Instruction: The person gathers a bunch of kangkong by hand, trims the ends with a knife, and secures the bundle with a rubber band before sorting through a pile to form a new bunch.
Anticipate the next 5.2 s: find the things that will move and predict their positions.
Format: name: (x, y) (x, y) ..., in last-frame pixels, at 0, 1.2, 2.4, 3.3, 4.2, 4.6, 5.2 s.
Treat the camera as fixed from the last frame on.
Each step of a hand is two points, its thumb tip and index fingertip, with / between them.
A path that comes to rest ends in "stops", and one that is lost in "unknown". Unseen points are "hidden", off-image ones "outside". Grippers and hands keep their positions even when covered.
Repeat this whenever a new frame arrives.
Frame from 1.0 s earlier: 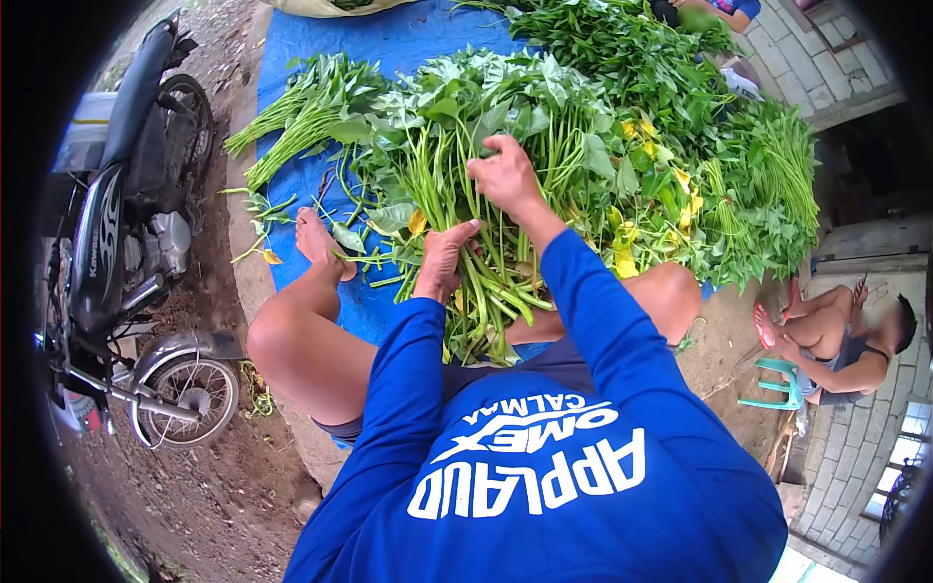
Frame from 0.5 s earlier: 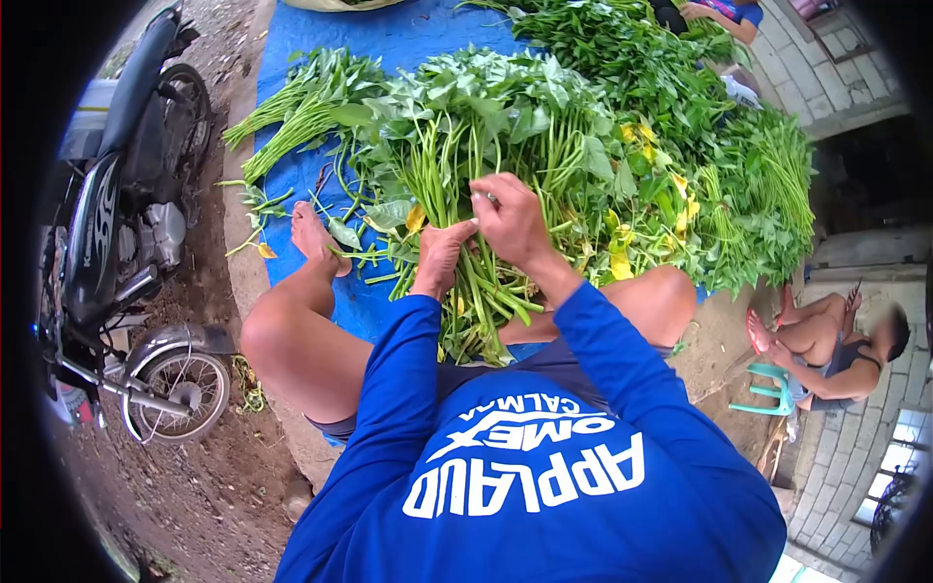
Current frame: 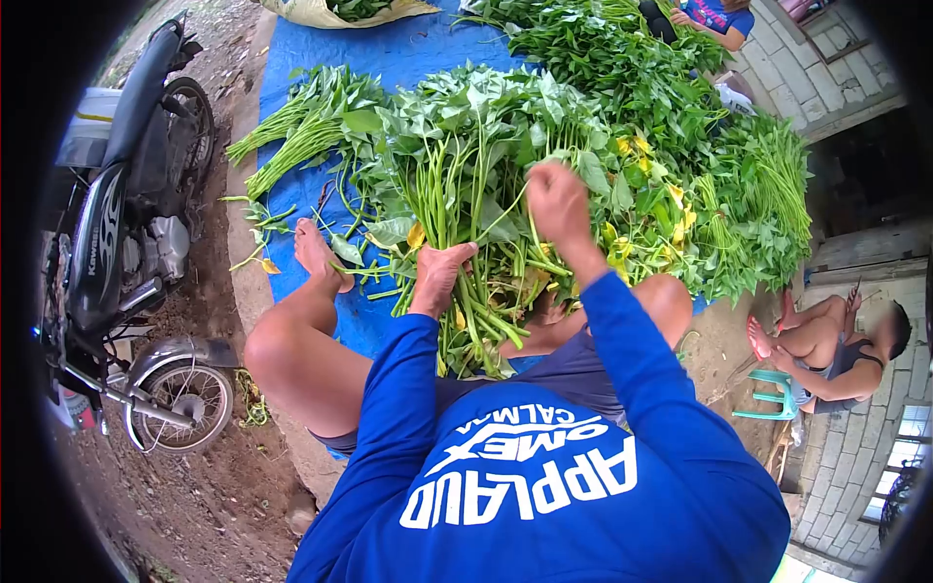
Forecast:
bunch of kangkong: (442, 201) (435, 217) (454, 199) (370, 199) (364, 189) (368, 187) (379, 182)
kangkong stalk: hidden hidden hidden hidden hidden (511, 176) (530, 140)
left hand: (474, 246)/(470, 249) (455, 236)/(463, 248) (492, 252)/(485, 256) (407, 206)/(405, 224) (403, 209)/(401, 227) (407, 208)/(404, 225) (417, 208)/(413, 229)
right hand: (527, 184)/(533, 170) (471, 271)/(466, 260) (470, 137)/(465, 127) (479, 270)/(482, 247) (476, 178)/(483, 167) (505, 166)/(512, 145) (534, 91)/(544, 82)

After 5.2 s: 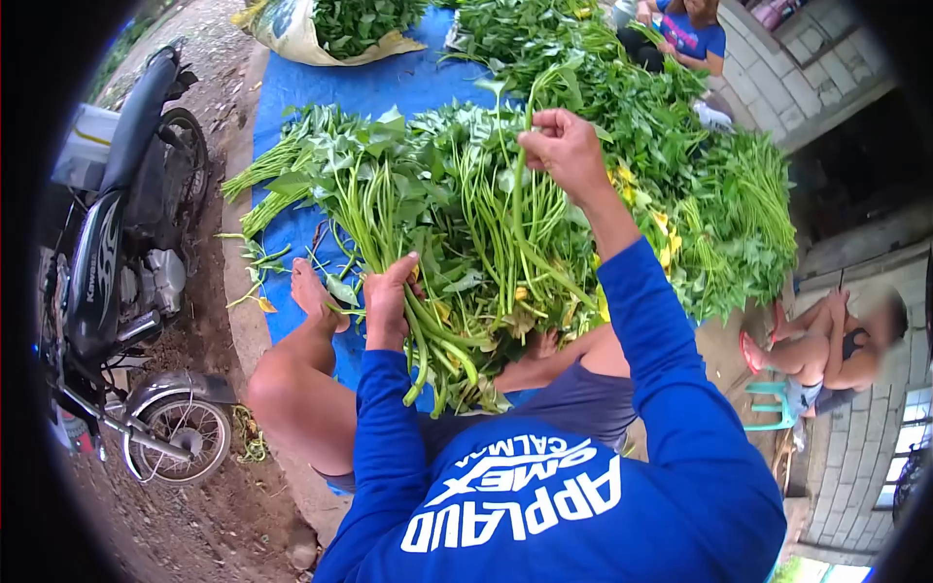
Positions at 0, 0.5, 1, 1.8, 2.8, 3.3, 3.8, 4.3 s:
bunch of kangkong: (376, 226) (407, 232) (417, 253) (394, 265) (358, 237) (388, 236) (405, 262) (375, 251)
kangkong stalk: (519, 182) (511, 200) (448, 261) hidden hidden hidden hidden hidden
kangkong stalk: hidden hidden hidden hidden (514, 195) (505, 174) (431, 270) hidden
left hand: (413, 251)/(410, 271) (435, 248)/(435, 261) (455, 278)/(455, 282) (424, 273)/(430, 281) (398, 254)/(397, 270) (421, 252)/(426, 268) (429, 274)/(450, 285) (417, 267)/(416, 269)
right hand: (521, 135)/(530, 125) (495, 162)/(503, 144) (438, 233)/(453, 200) (449, 343)/(447, 291) (506, 190)/(503, 192) (517, 206)/(518, 180) (447, 304)/(448, 299) (433, 311)/(429, 287)

